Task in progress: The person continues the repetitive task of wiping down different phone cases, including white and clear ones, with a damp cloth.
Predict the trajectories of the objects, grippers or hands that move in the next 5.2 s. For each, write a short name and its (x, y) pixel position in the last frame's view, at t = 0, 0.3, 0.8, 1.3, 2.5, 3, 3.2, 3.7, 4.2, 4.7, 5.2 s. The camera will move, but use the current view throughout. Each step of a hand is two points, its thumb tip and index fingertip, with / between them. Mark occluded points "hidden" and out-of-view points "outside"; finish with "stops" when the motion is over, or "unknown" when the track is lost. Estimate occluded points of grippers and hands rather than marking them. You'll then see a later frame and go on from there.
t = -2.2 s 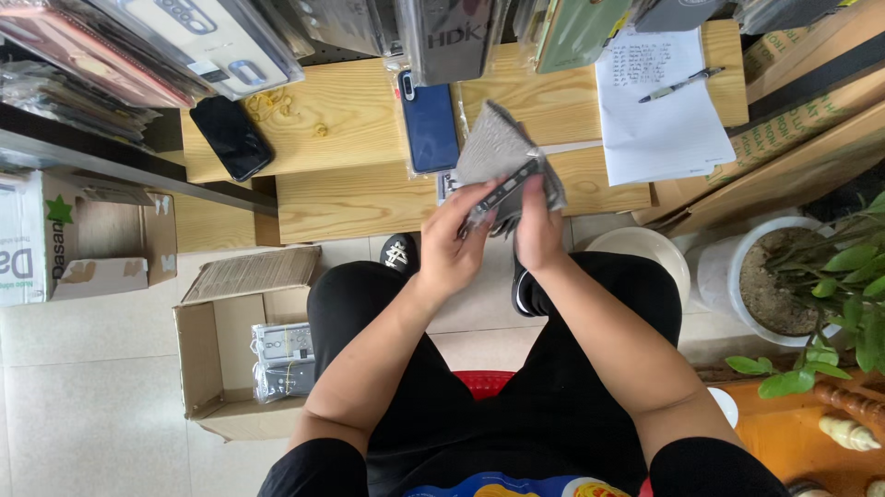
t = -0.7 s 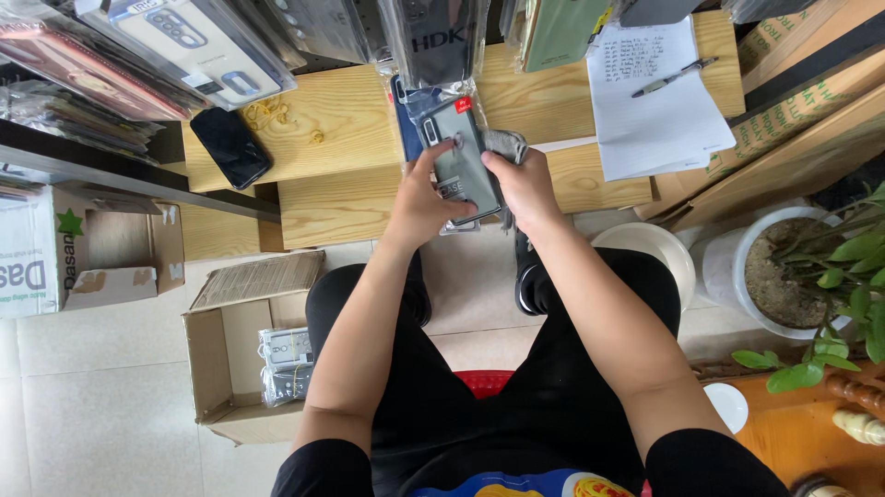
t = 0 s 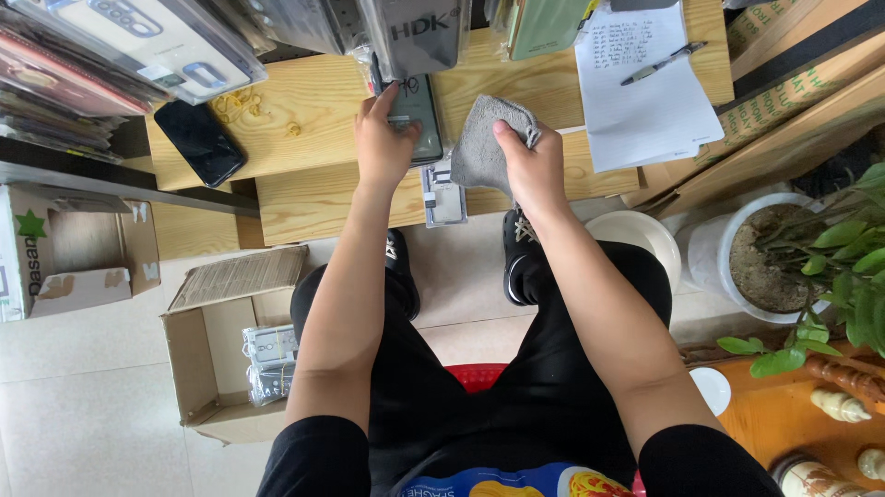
gray cloth: (487, 142) (482, 145) (478, 149) (468, 164) (521, 135) (521, 121) (542, 107) (581, 99) (528, 106) (455, 123) (443, 158)
clear phone case in white retail box: (445, 195) (445, 195) (445, 195) (445, 195) (458, 163) (466, 172) (504, 179) (514, 149) (457, 183) (277, 232) (313, 248)
left hand: (415, 129)/(396, 85) (441, 177)/(391, 98) (435, 162)/(395, 93) (437, 156)/(434, 157) (485, 210)/(424, 200) (488, 229)/(435, 203) (524, 244)/(471, 217) (521, 228)/(446, 162) (431, 167)/(496, 156) (410, 170)/(474, 158) (426, 171)/(485, 163)
right hand: (500, 129)/(497, 132) (495, 132)/(496, 140) (497, 129)/(488, 128) (481, 139)/(479, 143) (559, 117)/(556, 151) (557, 98)/(548, 127) (570, 85)/(567, 123) (569, 99)/(550, 106) (515, 106)/(510, 123) (456, 191)/(461, 132) (431, 243)/(417, 171)

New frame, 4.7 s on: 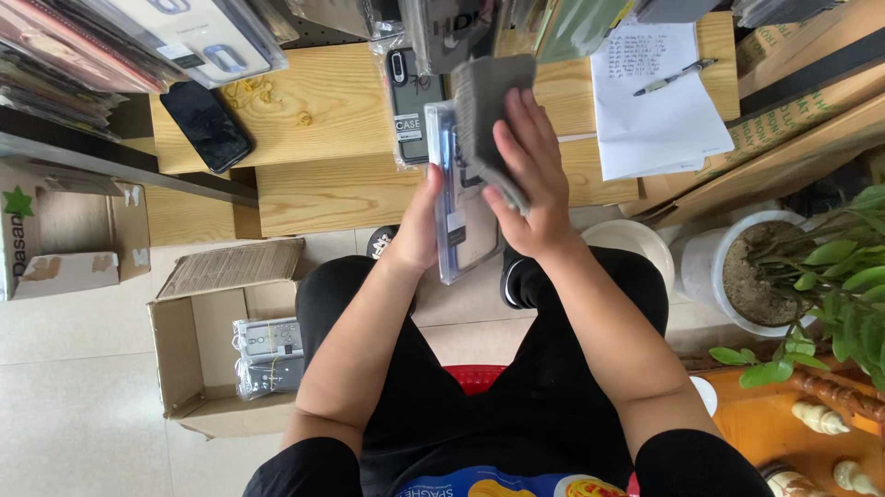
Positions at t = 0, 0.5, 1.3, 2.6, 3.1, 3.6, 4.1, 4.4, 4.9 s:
gray cloth: (489, 117) (474, 152) (482, 206) (432, 229) (488, 211) (540, 185) (536, 185) (559, 176) (564, 177)
clear phone case in white retail box: (463, 193) (461, 221) (410, 157) (378, 175) (401, 165) (504, 195) (499, 195) (502, 203) (511, 202)
left hand: (438, 162)/(499, 155) (453, 165)/(510, 161) (372, 130)/(428, 121) (336, 136)/(418, 114) (413, 179)/(389, 94) (513, 247)/(495, 152) (505, 250)/(489, 151) (505, 258)/(501, 161) (507, 255)/(492, 164)
right hand: (484, 187)/(495, 127) (456, 237)/(447, 164) (491, 189)/(479, 161) (415, 301)/(391, 253) (533, 199)/(507, 183) (566, 208)/(517, 142) (565, 189)/(510, 143) (629, 168)/(546, 125) (642, 157)/(546, 125)

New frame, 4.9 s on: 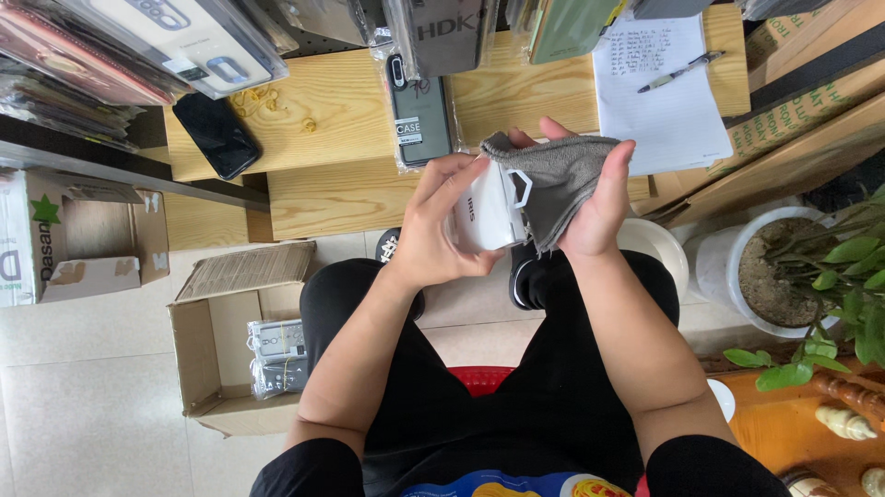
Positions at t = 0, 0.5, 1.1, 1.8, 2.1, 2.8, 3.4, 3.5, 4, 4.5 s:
gray cloth: (557, 179) (555, 181) (543, 189) (537, 191) (525, 194) (489, 188) (487, 194) (500, 210) (539, 195) (526, 206)
clear phone case in white retail box: (489, 208) (494, 212) (485, 203) (468, 190) (445, 178) (424, 171) (425, 169) (423, 167) (478, 191) (462, 181)
left hand: (502, 258)/(485, 168) (511, 258)/(488, 175) (507, 241)/(493, 168) (493, 221)/(473, 156) (473, 204)/(439, 142) (456, 195)/(416, 135) (446, 199)/(409, 134) (444, 193)/(395, 128) (503, 232)/(470, 154) (490, 220)/(445, 137)
right hand: (635, 158)/(539, 127) (618, 157)/(528, 131) (589, 160)/(514, 139) (566, 168)/(507, 138) (536, 179)/(513, 141) (493, 229)/(474, 189) (492, 232)/(469, 200) (511, 224)/(478, 202) (575, 181)/(521, 140) (560, 182)/(503, 150)

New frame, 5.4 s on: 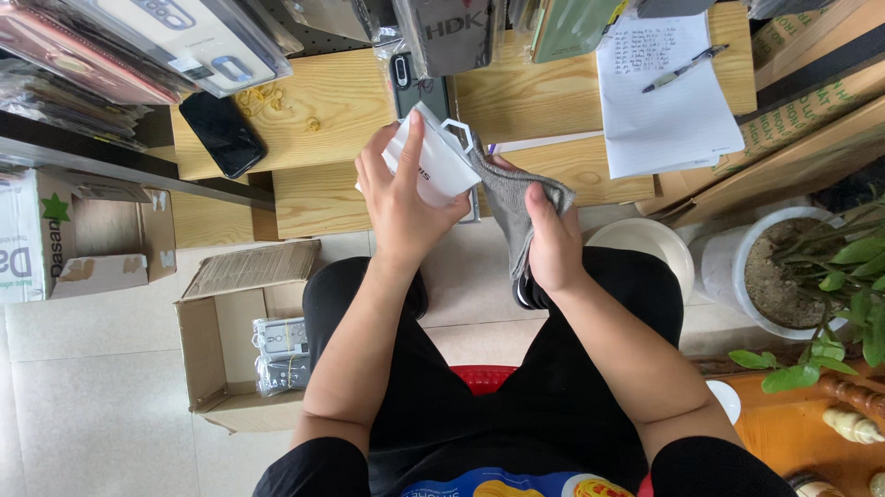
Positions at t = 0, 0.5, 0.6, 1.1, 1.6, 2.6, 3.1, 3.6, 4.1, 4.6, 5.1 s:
gray cloth: (514, 204) (493, 165) (489, 169) (485, 166) (512, 210) (505, 206) (524, 195) (541, 170) (542, 172) (536, 162) (489, 201)
clear phone case in white retail box: (434, 162) (453, 193) (442, 184) (447, 195) (419, 162) (444, 179) (445, 176) (493, 218) (494, 220) (475, 219) (417, 185)
left hand: (456, 195)/(416, 118) (490, 230)/(468, 148) (481, 223)/(448, 139) (489, 225)/(453, 145) (449, 200)/(394, 116) (488, 223)/(438, 133) (478, 219)/(423, 126) (512, 267)/(500, 180) (505, 269)/(503, 185) (440, 196)/(475, 181) (353, 155)/(368, 184)
right hand: (535, 181)/(509, 155) (502, 202)/(485, 156) (500, 210)/(479, 167) (496, 204)/(478, 161) (534, 184)/(495, 172) (541, 232)/(489, 195) (568, 176)/(561, 168) (581, 172)/(516, 139) (577, 169)/(516, 136) (546, 174)/(547, 148) (486, 218)/(464, 176)

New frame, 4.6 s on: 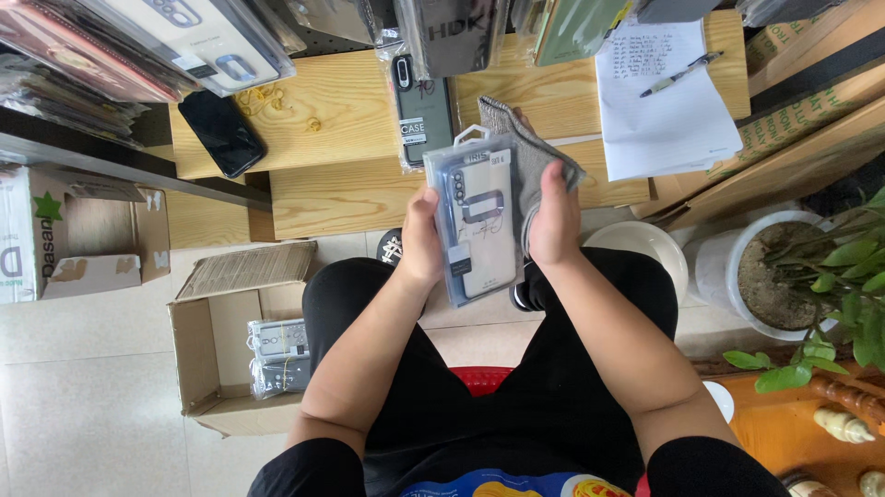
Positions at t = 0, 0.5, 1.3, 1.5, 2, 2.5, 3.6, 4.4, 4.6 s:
gray cloth: (536, 163) (491, 201) (474, 225) (529, 166) (481, 171) (479, 172) (474, 156) (412, 224) (406, 248)
clear phone case in white retail box: (477, 218) (418, 184) (342, 143) (419, 180) (461, 250) (455, 240) (469, 236) (403, 162) (369, 158)
left hand: (442, 195)/(477, 181) (354, 154)/(369, 183) (278, 145)/(341, 97) (364, 164)/(439, 138) (445, 184)/(504, 178) (440, 180)/(502, 182) (443, 176)/(468, 149) (333, 145)/(427, 133) (313, 146)/(368, 111)
right hand: (546, 175)/(547, 149) (488, 217)/(466, 176) (497, 184)/(499, 192) (552, 201)/(517, 144) (455, 248)/(435, 180) (456, 244)/(437, 179) (470, 234)/(450, 156) (410, 288)/(381, 246) (410, 303)/(378, 266)

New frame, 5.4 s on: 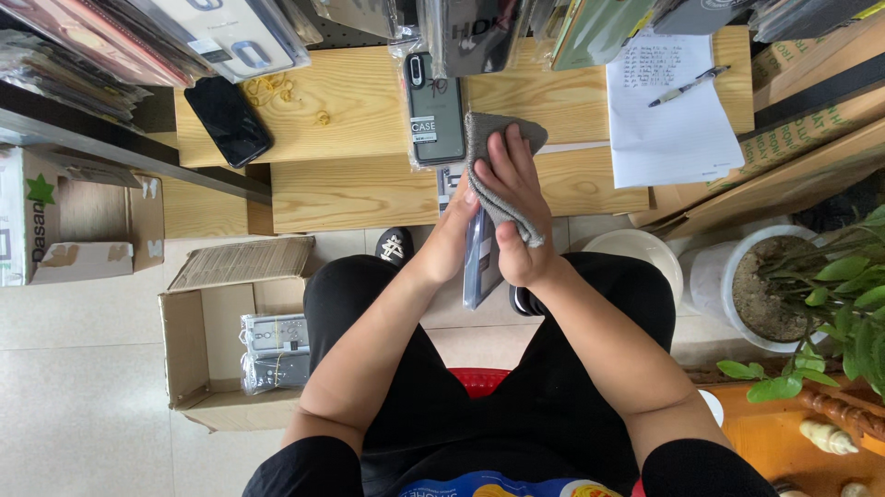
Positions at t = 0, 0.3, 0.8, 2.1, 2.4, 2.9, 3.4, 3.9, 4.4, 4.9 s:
gray cloth: (501, 166) (493, 166) (423, 256) (437, 224) (450, 256) (491, 166) (468, 179) (485, 164) (455, 207) (437, 226)
clear phone case in white retail box: (478, 235) (474, 228) (374, 165) (413, 169) (383, 165) (474, 221) (466, 230) (469, 204) (447, 233) (414, 173)
left hand: (487, 192)/(493, 144) (464, 177)/(504, 157) (314, 140)/(380, 112) (393, 136)/(389, 112) (345, 127)/(353, 133) (486, 191)/(453, 139) (459, 175)/(453, 142) (493, 200)/(450, 130) (435, 161)/(425, 135) (387, 139)/(390, 129)
right hand: (508, 238)/(480, 166) (498, 237)/(471, 172) (433, 327)/(393, 286) (445, 285)/(417, 243) (480, 273)/(431, 256) (506, 211)/(481, 158) (468, 234)/(454, 177) (489, 209)/(473, 167) (456, 260)/(434, 215) (445, 282)/(422, 243)

